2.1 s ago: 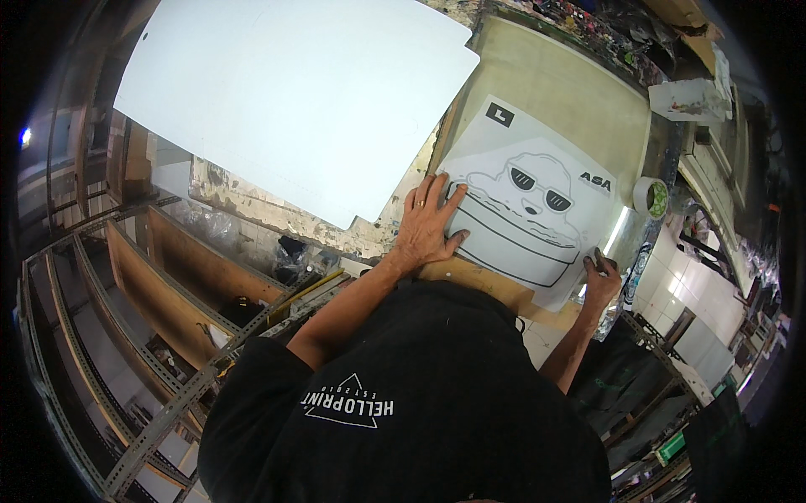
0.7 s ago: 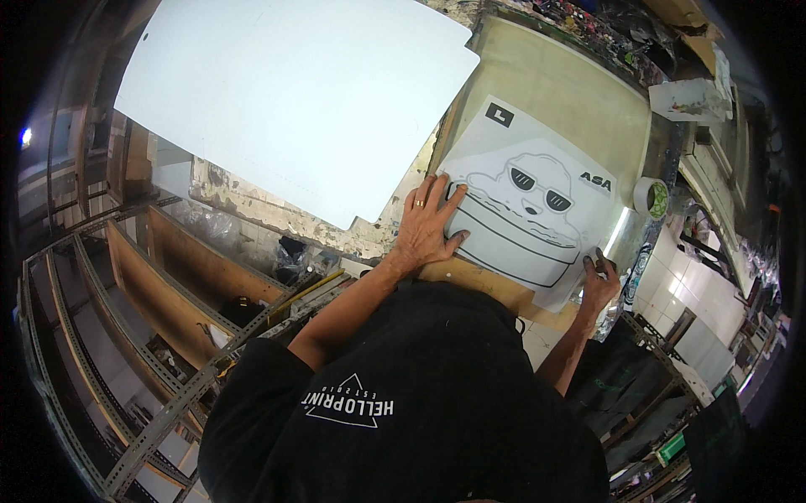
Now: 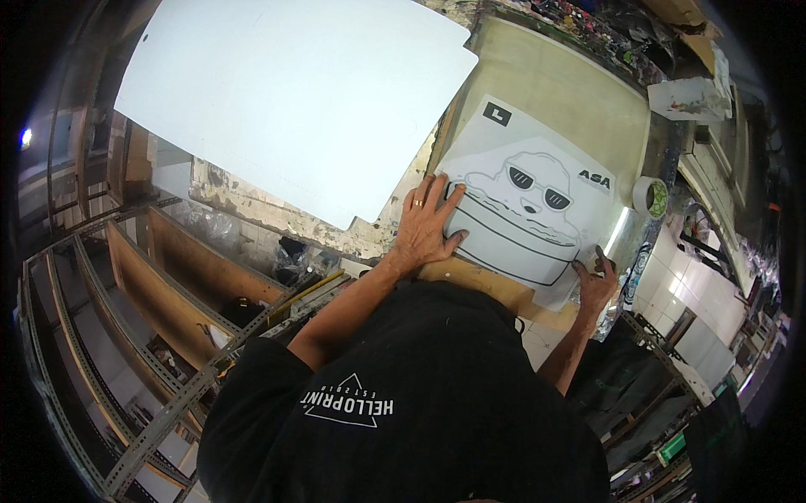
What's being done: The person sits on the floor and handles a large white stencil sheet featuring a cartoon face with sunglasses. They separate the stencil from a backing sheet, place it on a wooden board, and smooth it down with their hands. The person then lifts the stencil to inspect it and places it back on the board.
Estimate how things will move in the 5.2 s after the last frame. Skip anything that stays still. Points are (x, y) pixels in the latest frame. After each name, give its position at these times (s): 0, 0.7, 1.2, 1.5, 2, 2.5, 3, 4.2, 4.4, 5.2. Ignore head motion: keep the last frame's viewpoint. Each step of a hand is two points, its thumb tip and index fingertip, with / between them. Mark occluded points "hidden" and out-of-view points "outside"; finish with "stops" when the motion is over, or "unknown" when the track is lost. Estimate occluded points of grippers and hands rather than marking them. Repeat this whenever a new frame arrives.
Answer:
white stencil sheet with sunglasses cartoon: (528, 210) (527, 209) (527, 209) (527, 211) (526, 210) (526, 211) (528, 211) (520, 200) (512, 197) (527, 205)
left hand: (462, 232)/(461, 188) (463, 233)/(461, 187) (462, 233)/(461, 187) (463, 233)/(460, 187) (462, 231)/(460, 187) (462, 231)/(460, 186) (462, 228)/(458, 186) (445, 173)/(428, 157) (439, 169)/(421, 151) (453, 178)/(444, 160)
right hand: (575, 267)/(598, 248) (574, 267)/(598, 248) (575, 266)/(598, 247) (574, 268)/(598, 248) (571, 266)/(597, 248) (573, 266)/(597, 248) (576, 266)/(598, 246) (565, 255)/(587, 241) (561, 252)/(583, 239) (573, 263)/(596, 243)

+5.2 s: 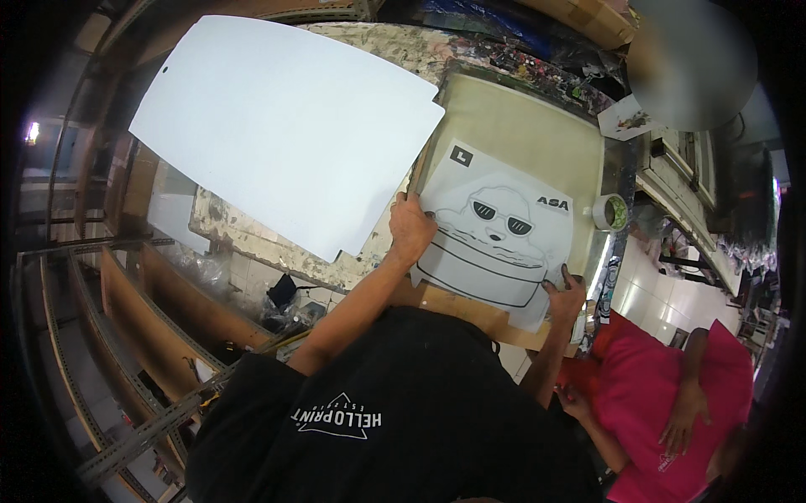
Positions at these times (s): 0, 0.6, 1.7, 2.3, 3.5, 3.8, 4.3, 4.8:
left hand: (426, 218)/(417, 202) (419, 222)/(405, 205) (416, 220)/(411, 219) stops

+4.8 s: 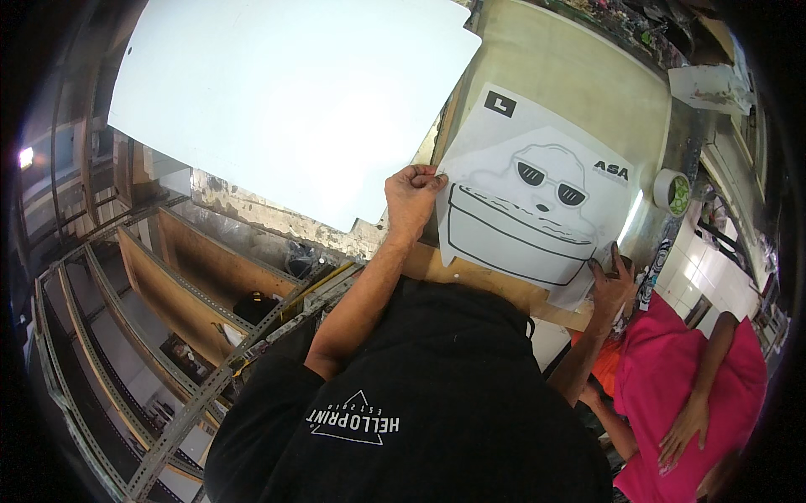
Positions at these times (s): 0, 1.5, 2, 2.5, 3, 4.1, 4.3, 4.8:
left hand: (445, 178)/(437, 173) (468, 187)/(446, 161) (454, 179)/(442, 167) (449, 181)/(434, 166) (446, 182)/(429, 165) (426, 176)/(411, 158) stops

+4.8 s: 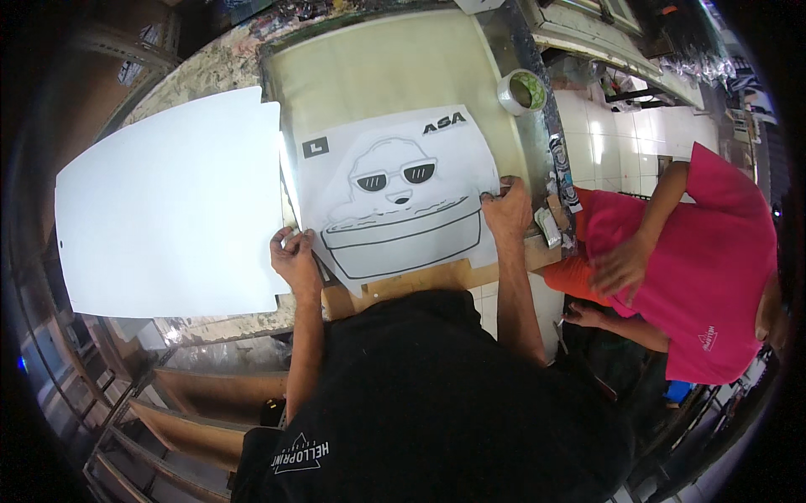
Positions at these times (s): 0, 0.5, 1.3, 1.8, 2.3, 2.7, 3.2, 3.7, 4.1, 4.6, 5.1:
white stencil sheet with sunglasses cartoon: (401, 201) (401, 198) (381, 198) (343, 209) (171, 331) (153, 326) hidden hidden hidden hidden hidden
left hand: (310, 233)/(292, 230) (310, 227)/(291, 223) (294, 235)/(272, 232) (261, 268)/(239, 271) (173, 426)/(164, 438) (176, 444)/(171, 462) outside outside unknown
right hand: (490, 198)/(504, 187) (485, 186)/(499, 174) (470, 159)/(471, 158) (436, 135)/(438, 131) (230, 84)/(223, 75) (185, 56)/(176, 46) unknown

